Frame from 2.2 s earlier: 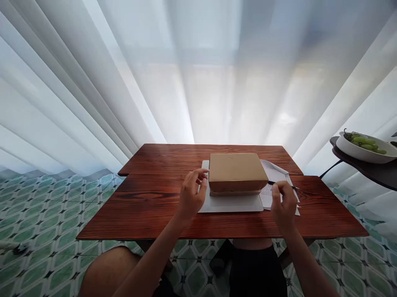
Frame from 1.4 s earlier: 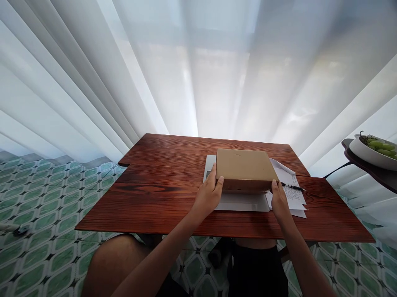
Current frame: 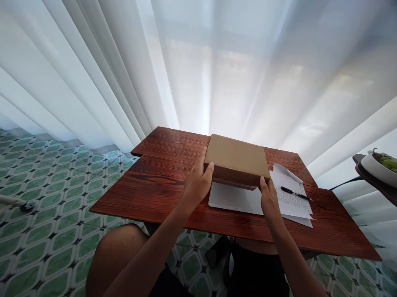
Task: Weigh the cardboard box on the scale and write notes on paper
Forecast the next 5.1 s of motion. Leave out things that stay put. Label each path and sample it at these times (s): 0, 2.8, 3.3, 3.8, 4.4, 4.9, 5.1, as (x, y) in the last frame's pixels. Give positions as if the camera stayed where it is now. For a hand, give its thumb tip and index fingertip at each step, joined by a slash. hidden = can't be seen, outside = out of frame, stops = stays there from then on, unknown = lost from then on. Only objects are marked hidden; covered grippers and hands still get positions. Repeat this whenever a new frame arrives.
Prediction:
brown cardboard box: (237, 160) (185, 167) (180, 167) stops
left hand: (210, 163)/(206, 148) (153, 167)/(149, 153) (203, 191)/(212, 184) (240, 216)/(240, 216) (248, 228)/(245, 233) (270, 229)/(270, 229) (295, 233)/(294, 234)
right hand: (263, 176)/(261, 167) (206, 183)/(206, 170) (233, 193)/(222, 195) (272, 213)/(262, 223) (268, 223)/(265, 234) (307, 213)/(302, 209) (316, 202)/(313, 197)

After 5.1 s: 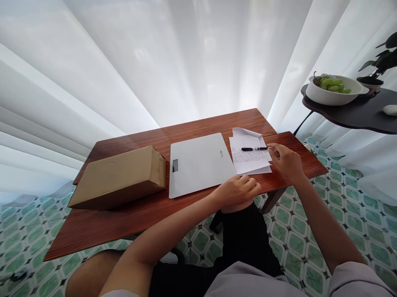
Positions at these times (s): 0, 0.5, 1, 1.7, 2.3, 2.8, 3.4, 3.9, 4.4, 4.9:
black pen: (256, 148) (256, 148) (257, 150) (258, 149) (282, 161) (284, 153) (281, 152) stops
left hand: (252, 187)/(252, 188) (274, 185)/(274, 185) (270, 182)/(275, 177) (274, 184)/(270, 176) (268, 181)/(268, 175) stops
right hand: (269, 151)/(268, 146) (266, 149)/(264, 144) (264, 150)/(265, 149) (268, 150)/(263, 148) (270, 147)/(274, 150) (264, 151)/(270, 156) stops

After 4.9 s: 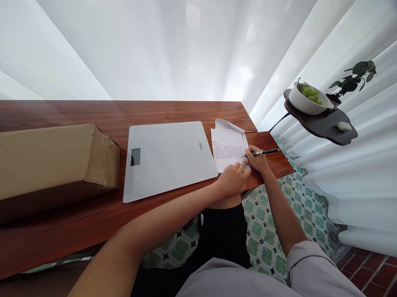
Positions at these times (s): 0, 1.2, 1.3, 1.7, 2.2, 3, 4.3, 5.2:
black pen: (262, 153) (262, 152) (266, 152) (254, 153) (240, 144) stops
left hand: (245, 179)/(245, 173) (245, 179)/(246, 171) (245, 178)/(246, 173) (245, 178)/(245, 174) (244, 178)/(245, 173) (244, 178)/(244, 172) (177, 198)/(170, 204) (131, 215)/(122, 224)
right hand: (244, 149)/(249, 156) (245, 149)/(250, 157) (249, 146)/(252, 155) (251, 145)/(254, 143) (249, 147)/(249, 143) (253, 144)/(251, 152) (248, 148)/(246, 153) (248, 151)/(250, 154)

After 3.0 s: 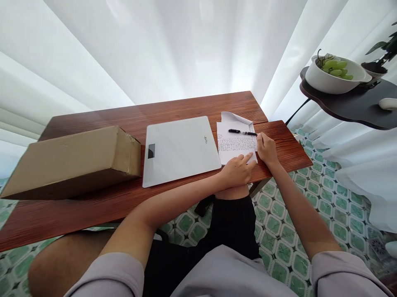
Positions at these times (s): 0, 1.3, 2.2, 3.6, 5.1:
brown cardboard box: (74, 163) (74, 163) (74, 163) (74, 163) (84, 163)
left hand: (249, 170)/(251, 164) (181, 185)/(174, 190) (147, 197)/(141, 203) outside (13, 190)/(22, 177)
right hand: (260, 135)/(259, 143) (256, 139)/(255, 145) (257, 143)/(259, 146) (119, 159)/(126, 145) (101, 163)/(121, 144)

